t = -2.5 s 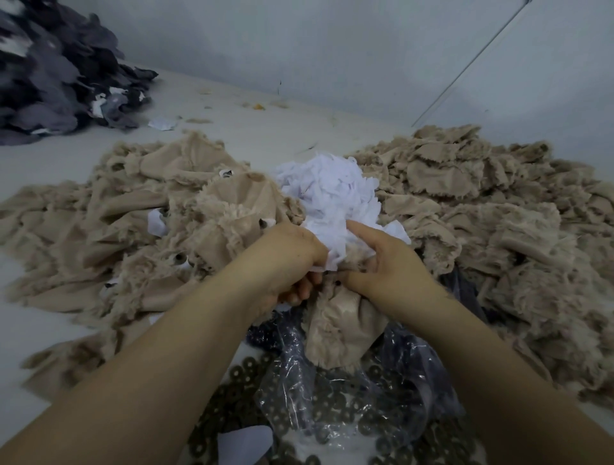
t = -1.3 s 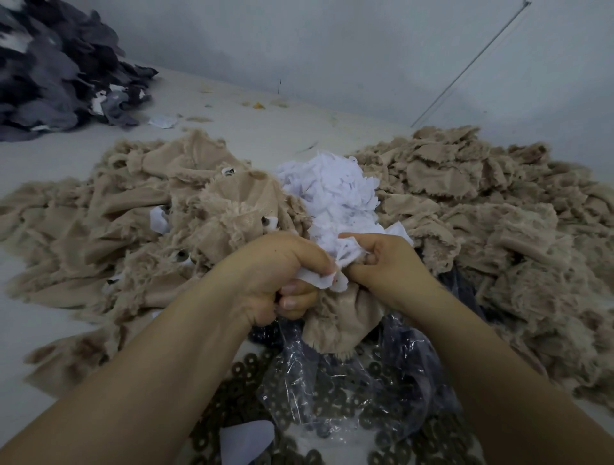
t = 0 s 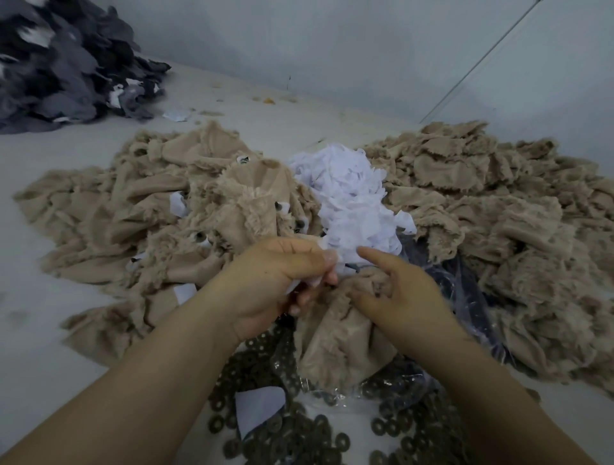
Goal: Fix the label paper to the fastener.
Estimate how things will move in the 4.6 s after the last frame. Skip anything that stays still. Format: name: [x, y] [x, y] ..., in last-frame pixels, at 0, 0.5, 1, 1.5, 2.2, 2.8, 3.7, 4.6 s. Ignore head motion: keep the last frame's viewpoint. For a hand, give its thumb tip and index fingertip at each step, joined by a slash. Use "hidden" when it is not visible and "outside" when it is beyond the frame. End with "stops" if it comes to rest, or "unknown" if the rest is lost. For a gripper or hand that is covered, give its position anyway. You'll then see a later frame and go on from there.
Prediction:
beige furry fabric piece: [341, 336] [340, 368] [329, 376] [329, 371] [330, 370] [334, 359] [338, 355] [358, 354]
white label strip: [321, 261] [345, 290] [342, 310] [339, 315] [325, 300] [345, 298] [364, 292] [376, 299]
left hand: [341, 262]/[333, 286] [347, 296]/[362, 294] [336, 302]/[346, 297] [346, 305]/[351, 289] [331, 260]/[338, 274] [331, 297]/[341, 280] [335, 287]/[345, 287] [353, 308]/[358, 293]
right hand: [350, 290]/[350, 255] [346, 314]/[351, 287] [344, 313]/[341, 276] [344, 311]/[337, 296] [345, 311]/[342, 300] [349, 305]/[344, 299] [350, 303]/[349, 299] [358, 301]/[344, 298]

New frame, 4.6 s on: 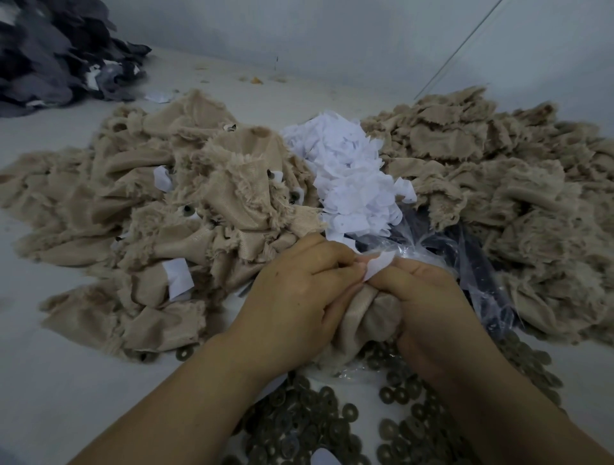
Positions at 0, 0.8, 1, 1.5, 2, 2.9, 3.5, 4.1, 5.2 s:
beige furry fabric piece: [363, 321] [347, 321] [345, 320] [353, 323] [354, 324] [343, 332] [341, 301] [340, 299] [347, 335]
left hand: [355, 273]/[360, 258] [345, 262]/[348, 266] [345, 266]/[347, 274] [345, 269]/[342, 280] [341, 266]/[346, 277] [341, 290]/[338, 289] [365, 414]/[361, 394] [363, 398]/[371, 395] [344, 282]/[350, 278]
right hand: [360, 268]/[345, 265] [366, 264]/[348, 267] [363, 262]/[349, 265] [356, 271]/[350, 266] [357, 270]/[349, 266] [358, 279]/[348, 274] [358, 274]/[351, 268] [358, 273]/[354, 270] [349, 275]/[349, 277]

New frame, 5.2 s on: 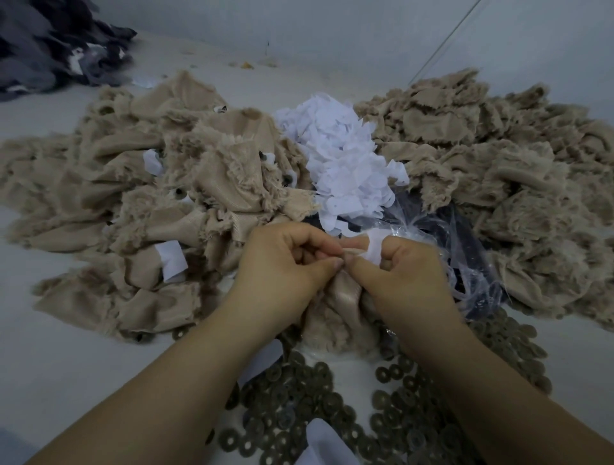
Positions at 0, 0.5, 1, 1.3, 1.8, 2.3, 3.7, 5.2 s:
beige furry fabric piece: [341, 312] [346, 313] [346, 317] [336, 303] [331, 306] [343, 282] [341, 266] [360, 270]
white label strip: [373, 246] [378, 247] [377, 246] [362, 257] [364, 267] [382, 291] [376, 330] [360, 337]
dark round washer: hidden hidden hidden [338, 259] [333, 282] [359, 289] [331, 301] [333, 329]
left hand: [337, 261]/[343, 256] [345, 256]/[345, 256] [349, 262]/[344, 264] [314, 223]/[310, 255] [320, 240]/[318, 244] [331, 233]/[324, 226] [323, 216]/[311, 258] [337, 240]/[324, 260]
right hand: [342, 254]/[342, 256] [350, 248]/[338, 248] [353, 254]/[337, 245] [363, 231]/[337, 242] [366, 231]/[345, 252] [365, 222]/[341, 240] [372, 232]/[338, 235] [374, 219]/[344, 242]

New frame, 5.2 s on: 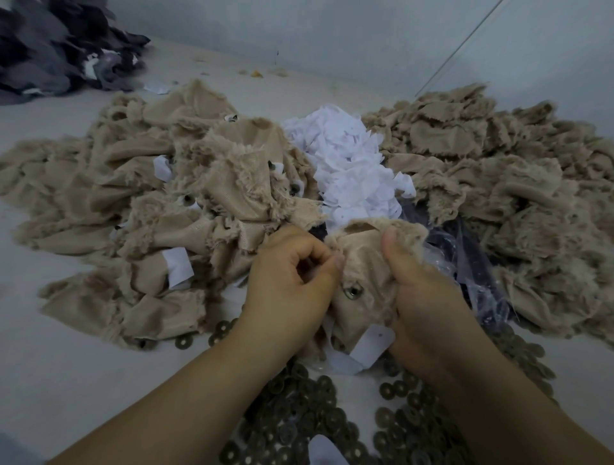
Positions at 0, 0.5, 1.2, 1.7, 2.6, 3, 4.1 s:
beige furry fabric piece: [366, 283] [367, 286] [376, 260] [368, 281] [349, 282] [353, 287] [353, 286]
white label strip: [365, 351] [365, 348] [353, 314] [345, 290] [335, 279] stops
left hand: [344, 252]/[331, 272] [339, 257]/[333, 263] [382, 318]/[378, 320] [346, 253]/[341, 268] [328, 240]/[327, 254] [329, 240]/[328, 254] [333, 244]/[327, 252]
right hand: [382, 231]/[350, 253] [352, 253]/[317, 258] [361, 247]/[329, 255] [355, 254]/[333, 252] [383, 295]/[367, 287] [381, 287]/[390, 297] [368, 290]/[385, 301]

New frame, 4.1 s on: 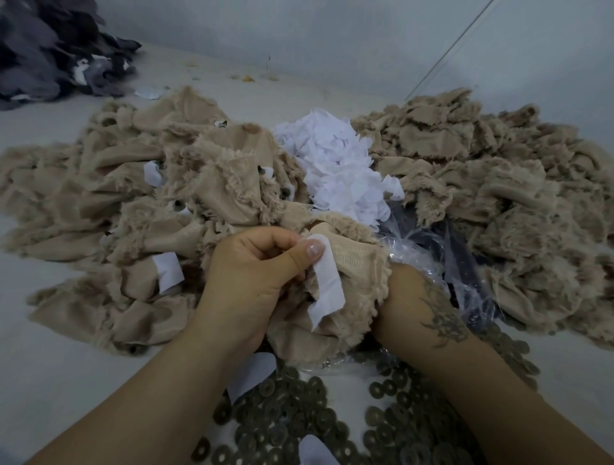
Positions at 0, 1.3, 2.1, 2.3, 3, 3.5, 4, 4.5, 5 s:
beige furry fabric piece: [341, 288] [351, 291] [356, 304] [358, 304] [364, 300] [363, 300] [360, 300] [358, 300] [352, 301]
white label strip: [327, 282] [329, 294] [344, 299] [344, 298] [352, 302] [345, 304] [340, 306] [334, 309] [320, 305]
left hand: [320, 247]/[315, 255] [342, 261]/[332, 269] [338, 267]/[334, 274] [332, 263]/[330, 269] [328, 272]/[345, 275] [323, 262]/[323, 266] [321, 257]/[330, 269] [323, 257]/[328, 272] [313, 247]/[324, 271]
right hand: [359, 292]/[375, 302] [340, 271]/[333, 268] [350, 260]/[342, 255] [351, 258]/[342, 250] [355, 251]/[339, 257] [338, 268]/[337, 264] [340, 274]/[333, 261] [335, 279]/[329, 264] [335, 276]/[329, 252]

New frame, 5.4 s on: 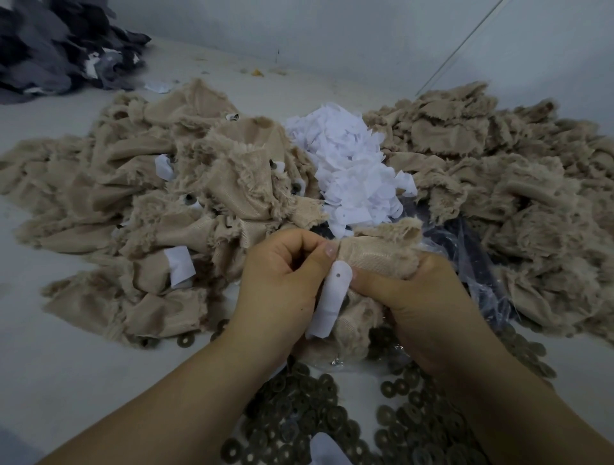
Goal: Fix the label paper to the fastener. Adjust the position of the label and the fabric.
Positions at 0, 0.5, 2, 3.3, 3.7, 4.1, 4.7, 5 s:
beige furry fabric piece: [365, 299] [365, 299] [366, 299] [352, 305] [362, 303] [361, 301] [356, 302] [364, 290]
white label strip: [330, 299] [337, 300] [347, 310] [353, 312] [354, 310] [355, 309] [357, 310] [358, 300]
left hand: [329, 241]/[337, 262] [334, 246]/[340, 267] [358, 277]/[347, 272] [341, 262]/[339, 274] [332, 255]/[334, 270] [333, 255]/[335, 266] [329, 264]/[327, 262] [332, 387]/[337, 379]
right hand: [346, 270]/[345, 249] [347, 265]/[345, 251] [358, 262]/[357, 261] [349, 276]/[340, 261] [345, 275]/[344, 258] [346, 271]/[346, 258] [349, 271]/[348, 261] [350, 265]/[354, 268]

